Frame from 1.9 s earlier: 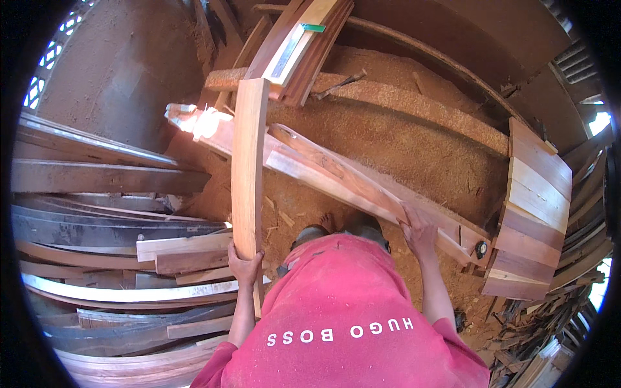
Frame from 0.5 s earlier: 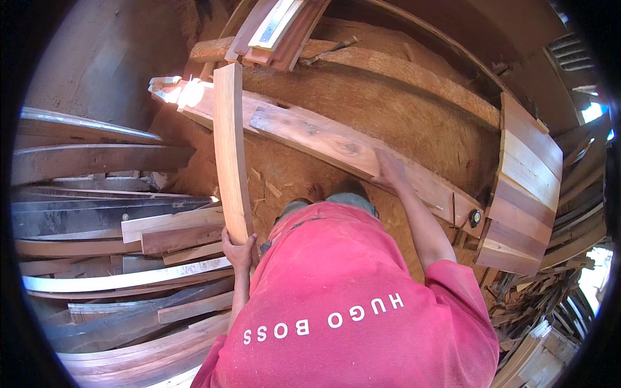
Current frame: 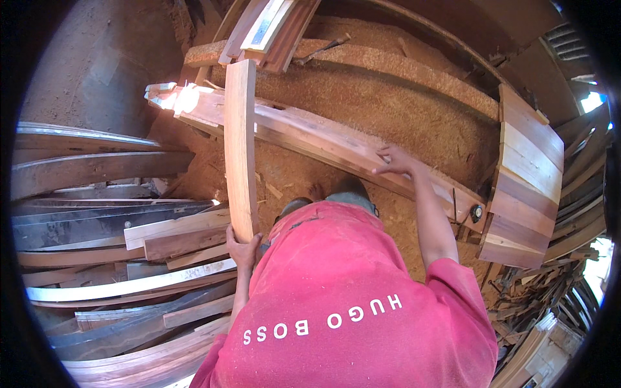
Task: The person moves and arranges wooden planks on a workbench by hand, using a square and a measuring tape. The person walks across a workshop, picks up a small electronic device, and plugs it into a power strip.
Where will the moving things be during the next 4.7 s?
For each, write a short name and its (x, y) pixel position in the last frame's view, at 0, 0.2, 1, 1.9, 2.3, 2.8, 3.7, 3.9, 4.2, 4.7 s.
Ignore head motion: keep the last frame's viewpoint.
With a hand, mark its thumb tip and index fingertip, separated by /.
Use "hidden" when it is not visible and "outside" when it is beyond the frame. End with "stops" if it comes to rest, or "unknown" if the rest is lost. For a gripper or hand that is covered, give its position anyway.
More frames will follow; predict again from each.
pale planed wooden plank: (241, 165) (240, 163) (228, 171) (236, 166) (238, 171) (220, 185) (227, 174) (227, 172) (226, 168) (229, 166)
right hand: (376, 172)/(376, 150) (376, 159)/(381, 148) (364, 166)/(373, 140) (362, 179)/(370, 155) (368, 178)/(374, 155) stops

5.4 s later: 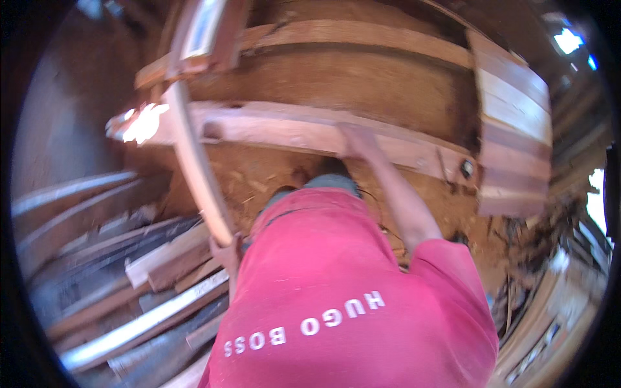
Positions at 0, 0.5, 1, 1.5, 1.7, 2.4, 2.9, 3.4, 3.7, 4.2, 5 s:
pale planed wooden plank: (197, 175) (197, 143) (248, 116) (311, 126) (334, 136) (364, 141) (351, 138) (346, 142) (343, 139) (342, 136) (338, 133)
reddish knotted wooden plank: (306, 131) (319, 137) (320, 135) (364, 145) hidden hidden hidden hidden hidden hidden hidden
left hand: (237, 234)/(221, 231) (226, 220)/(203, 208) (233, 196)/(213, 170) (244, 167)/(243, 129) (251, 159)/(259, 123) (262, 149)/(273, 113) (266, 150)/(277, 118) (268, 150)/(282, 117) (264, 147)/(276, 115) (263, 145)/(276, 114) (259, 145)/(276, 112)
right hand: (341, 154)/(338, 126) (336, 156)/(335, 125) (339, 143)/(336, 128) (415, 136)/(435, 121) (424, 161)/(439, 147) (452, 189)/(474, 176) (429, 170)/(440, 160) (415, 174)/(429, 164) (413, 174)/(425, 162) (415, 172)/(420, 163) (415, 165)/(425, 139)

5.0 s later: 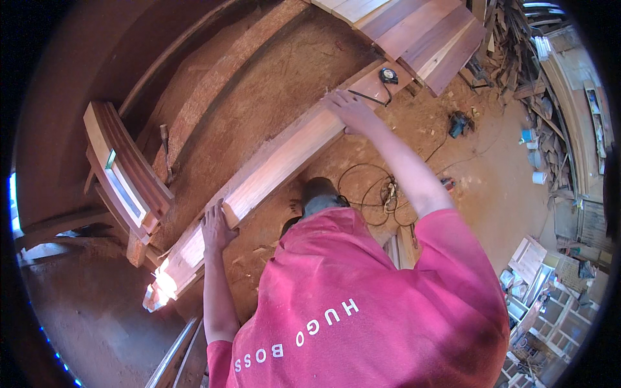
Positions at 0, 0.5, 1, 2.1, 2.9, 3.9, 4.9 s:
pale planed wooden plank: (271, 168) (267, 176) (267, 178) (256, 195) (275, 188) stops
light orange-brown wooden plank: hidden hidden hidden hidden hidden (127, 191) (80, 215)
thin pinkish wooden plank: (109, 196) (109, 196) (109, 196) (109, 196) (110, 203) (113, 214) (113, 214)
left hand: (235, 230)/(220, 201) (228, 236)/(215, 212) (228, 236)/(215, 212) (235, 229)/(214, 207) (161, 233)/(146, 236) (160, 231)/(166, 232) (120, 305)/(121, 292)
right hand: (345, 124)/(328, 100) (343, 135)/(320, 114) (342, 136)/(321, 114) (353, 135)/(327, 110) (348, 229)/(347, 207) (313, 247)/(308, 231) (193, 188)/(202, 172)

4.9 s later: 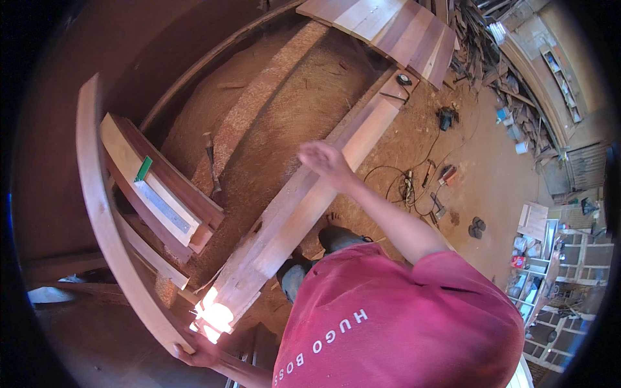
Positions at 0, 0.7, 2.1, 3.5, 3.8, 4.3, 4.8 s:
light orange-brown wooden plank: (105, 233) (326, 173) (313, 198) (322, 173) (328, 166) stops
left hand: (175, 346)/(169, 331) (253, 278)/(239, 277) (250, 273)/(223, 274) (233, 283)/(234, 283) (241, 288)/(243, 282) (243, 281)/(240, 278) (241, 282)/(239, 279)
right hand: (305, 157)/(301, 148) (353, 143)/(346, 145) (365, 146)/(369, 145) (374, 130)/(368, 108) (390, 96)/(383, 104) (380, 102)/(378, 110) (380, 103)/(381, 113)

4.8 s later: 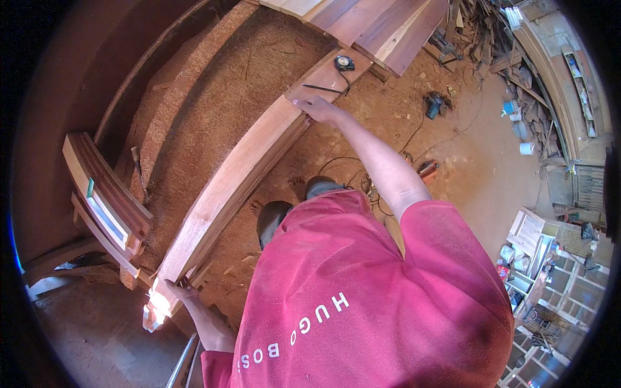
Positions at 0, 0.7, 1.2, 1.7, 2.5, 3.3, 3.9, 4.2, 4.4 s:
left hand: (163, 281)/(167, 276) (163, 281)/(166, 275) (167, 279)/(171, 274) (175, 285)/(178, 276) (174, 279)/(178, 268) (180, 275)/(180, 265) stops
right hand: (293, 104)/(300, 114) (304, 120)/(297, 113) (307, 120)/(300, 108) (316, 110)/(306, 92) (317, 98)/(315, 84) (322, 93)/(320, 79) (316, 100)/(313, 86) (318, 98)/(319, 85) (319, 99)/(318, 86)

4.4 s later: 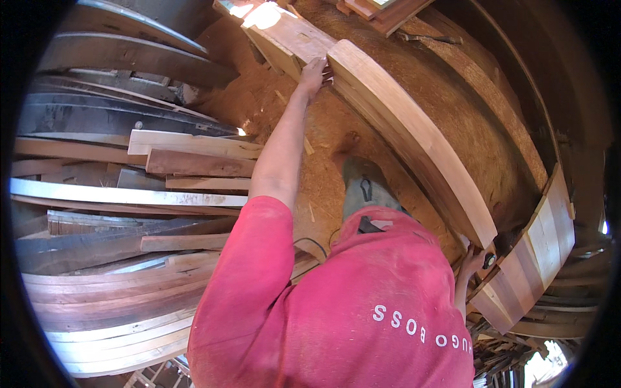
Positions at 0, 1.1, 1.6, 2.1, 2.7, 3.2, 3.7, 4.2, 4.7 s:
pale planed wooden plank: (404, 144) (404, 144) (404, 144) (404, 144) (404, 144) (404, 144) (404, 144) (385, 137) (431, 145)
light orange-brown wooden plank: (425, 134) (416, 147) (417, 142) (408, 139) (405, 140) (419, 148) (416, 125) (341, 127) (342, 159)
left hand: (324, 59)/(331, 60) (320, 72)/(321, 66) (318, 70)/(319, 67) (310, 73)/(310, 68) (309, 76)/(299, 64) (411, 154)/(446, 133) (383, 134)/(405, 102) (318, 191)/(302, 156) (317, 210)/(302, 178)
right hand: (473, 244)/(482, 244) (456, 234)/(460, 233) (457, 232)/(463, 232) (454, 229)/(459, 226) (456, 234)/(459, 232) (446, 232)/(459, 233) (458, 220)/(484, 214) (417, 172)/(435, 139) (447, 188)/(469, 160)

